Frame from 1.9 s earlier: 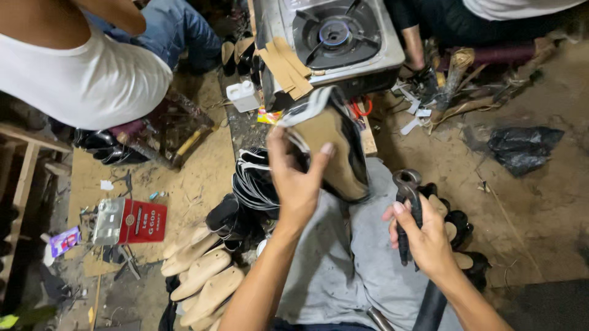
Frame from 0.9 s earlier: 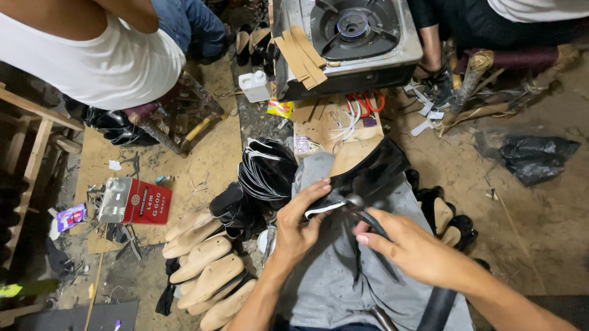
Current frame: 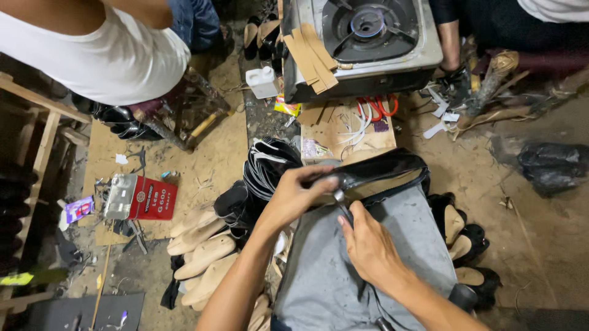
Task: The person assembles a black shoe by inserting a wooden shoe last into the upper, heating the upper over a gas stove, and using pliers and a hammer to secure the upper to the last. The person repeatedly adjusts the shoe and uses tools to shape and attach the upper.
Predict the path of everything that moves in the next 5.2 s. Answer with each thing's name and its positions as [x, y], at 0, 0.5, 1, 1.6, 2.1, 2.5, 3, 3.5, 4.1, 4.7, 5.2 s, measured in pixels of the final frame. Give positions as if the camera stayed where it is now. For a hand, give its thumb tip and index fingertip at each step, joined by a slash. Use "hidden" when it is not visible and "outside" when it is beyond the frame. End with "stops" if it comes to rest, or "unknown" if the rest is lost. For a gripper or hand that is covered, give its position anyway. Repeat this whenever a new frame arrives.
black shoe upper on a wooden last: [370, 179] [370, 181] [370, 181] [377, 225] [370, 194] [409, 180] outside outside outside outside [389, 10]
black-handled lasting pliers: [346, 210] [361, 208] [348, 209] [359, 319] [359, 319] [359, 319] hidden hidden hidden hidden hidden
left hand: [327, 188]/[331, 169] [335, 191]/[334, 167] [331, 198]/[335, 165] [316, 209]/[315, 181] [358, 213]/[361, 183] [366, 210]/[371, 190] [368, 209]/[374, 199] [358, 209]/[366, 198] [359, 211]/[367, 200] [360, 210]/[368, 200] [355, 210]/[363, 199]
right hand: [341, 219]/[351, 215] [356, 214]/[367, 209] [344, 220]/[354, 217] [424, 216]/[415, 209] [404, 255]/[397, 236] [427, 205]/[431, 180] [413, 20]/outside [386, 1]/outside outside outside outside

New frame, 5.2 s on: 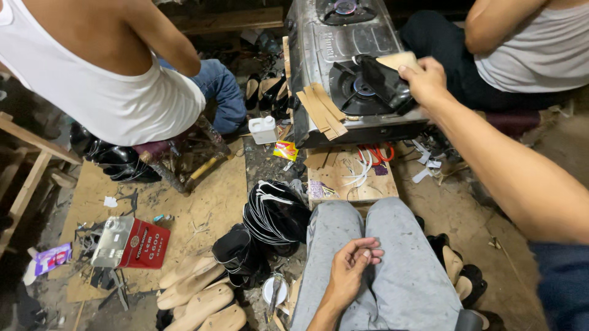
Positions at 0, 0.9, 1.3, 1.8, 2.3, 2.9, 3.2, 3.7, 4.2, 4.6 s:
black shoe upper on a wooden last: [388, 81] [427, 229] [426, 229] [404, 234] [406, 234] [415, 234] [410, 231] [409, 232] [409, 229] [405, 227]
black-handled lasting pliers: hidden hidden [482, 262] [498, 212] [495, 212] [509, 266] [456, 259] [464, 255] [454, 245] [455, 249]
left hand: [368, 251]/[374, 239] [441, 220]/[437, 184] [432, 205]/[435, 181] [429, 224]/[434, 197] [426, 223]/[431, 200] [426, 237]/[432, 206] [422, 235]/[428, 198] [421, 236]/[441, 205] [421, 228]/[437, 196] [417, 222]/[428, 187]
right hand: [397, 67]/[404, 64] outside/[350, 330] [451, 269]/[441, 255] [445, 217]/[460, 211] [449, 223]/[461, 218] [483, 258]/[461, 258] [439, 249]/[425, 257] [445, 256]/[433, 258] [430, 248]/[431, 250] [435, 255]/[435, 254]

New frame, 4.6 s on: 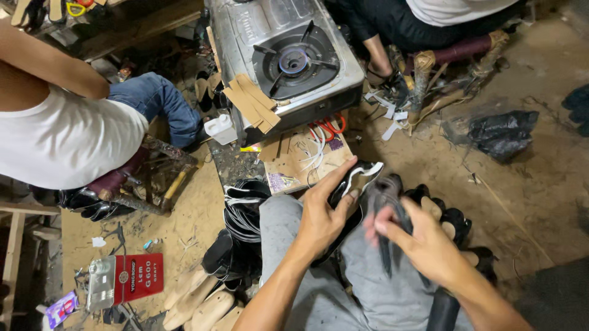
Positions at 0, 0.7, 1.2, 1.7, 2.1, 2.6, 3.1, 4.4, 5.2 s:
black shoe upper on a wooden last: [342, 204] [342, 208] [337, 209] [338, 210] [342, 213] [345, 212] [344, 212] [339, 218] [339, 221]
black-handled lasting pliers: [388, 216] [390, 168] [377, 195] [372, 194] [373, 197] [372, 192] [371, 192] [367, 202] [377, 197]
left hand: [354, 195]/[354, 157] [357, 199]/[356, 163] [352, 202]/[360, 163] [342, 190]/[344, 164] [344, 189]/[346, 166] [345, 187]/[348, 169] [344, 185]/[349, 170] [346, 184]/[354, 169] [345, 185]/[355, 173]
right hand: [381, 222]/[382, 220] [374, 177]/[382, 172] [400, 222]/[392, 209] [380, 208]/[383, 200] [385, 209]/[389, 200] [399, 212]/[392, 198] [388, 209]/[393, 200] [370, 213]/[386, 204] [375, 213]/[381, 209]

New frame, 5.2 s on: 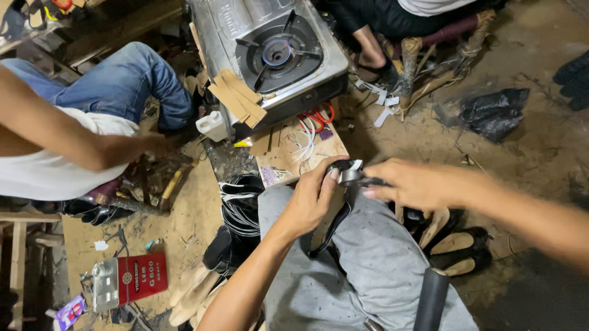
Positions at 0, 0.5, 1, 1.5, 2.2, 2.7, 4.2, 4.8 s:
black shoe upper on a wooden last: [331, 207] [332, 211] [335, 236] [345, 250] [353, 249] stops
black-handled lasting pliers: [368, 181] [365, 194] [364, 260] outside stops
cobbler's hammer with black handle: [431, 302] [431, 302] [449, 285] [467, 269] [415, 225] [374, 226] [382, 231] [377, 223]
left hand: [336, 171]/[345, 158] [343, 174]/[353, 162] [324, 179]/[337, 172] [335, 203]/[345, 190] [355, 213]/[352, 194] [357, 212]/[351, 185] [302, 184]/[353, 183] [308, 189]/[353, 186]
right hand: [367, 197]/[374, 193] [361, 204]/[362, 184] [418, 313]/[413, 297] [451, 286]/[442, 258] [381, 229]/[383, 215] [378, 239]/[386, 229] [387, 246]/[384, 222] [383, 241]/[386, 228]

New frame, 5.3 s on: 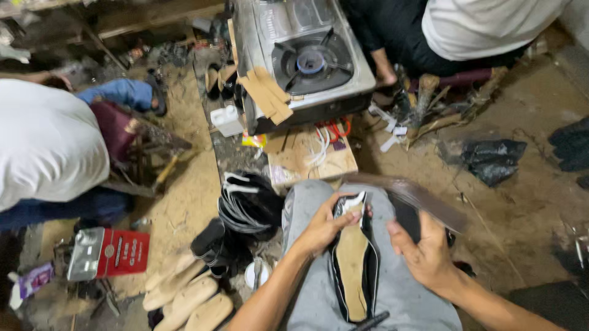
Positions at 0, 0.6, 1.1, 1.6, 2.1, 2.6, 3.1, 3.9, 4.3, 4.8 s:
black shoe upper on a wooden last: [352, 257] [352, 258] [341, 221] [331, 188] [321, 179] [313, 177] [307, 177] [289, 183] [276, 187] [337, 141]
cobbler's hammer with black handle: [407, 210] [400, 213] [453, 177] [401, 183] [377, 189] [350, 185] [413, 275] [410, 283] [407, 291] [407, 291]
left hand: [355, 214]/[357, 196] [355, 212]/[356, 194] [348, 211]/[343, 189] [348, 179]/[339, 153] [330, 162]/[323, 136] [311, 158]/[305, 127] [295, 150]/[297, 137] [279, 159]/[266, 135] [260, 162]/[251, 136] [276, 159]/[278, 138]
right hand: [386, 224]/[389, 211] [380, 224]/[386, 203] [429, 202]/[423, 185] [393, 210]/[387, 184] [362, 195]/[369, 182] [345, 200]/[354, 189] [396, 267]/[404, 264] [288, 157]/[292, 150] [304, 161]/[300, 151] [356, 155]/[329, 155]

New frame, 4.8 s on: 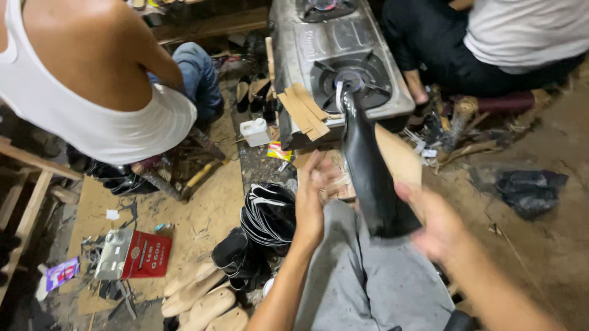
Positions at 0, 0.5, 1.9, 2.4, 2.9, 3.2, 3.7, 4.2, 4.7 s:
black shoe upper on a wooden last: [379, 165] [384, 62] [366, 250] [357, 209] [367, 210] [367, 208] [355, 209] [351, 213] [349, 211]
black-handled lasting pliers: hidden hidden hidden hidden outside [420, 245] [398, 192] [390, 193] [423, 231]
left hand: [316, 178]/[318, 157] [343, 216]/[346, 203] [324, 196]/[326, 175] [361, 200]/[348, 170] [375, 198]/[364, 167] [359, 193]/[359, 168] [355, 205]/[346, 180] [348, 206]/[340, 198] [357, 206]/[347, 175]
right hand: [400, 182]/[369, 178] [382, 78]/[361, 65] [400, 245]/[365, 252] outside outside/[365, 311] [399, 250]/[401, 243] [366, 203]/[382, 196] [359, 211]/[376, 201] [395, 228]/[392, 227]

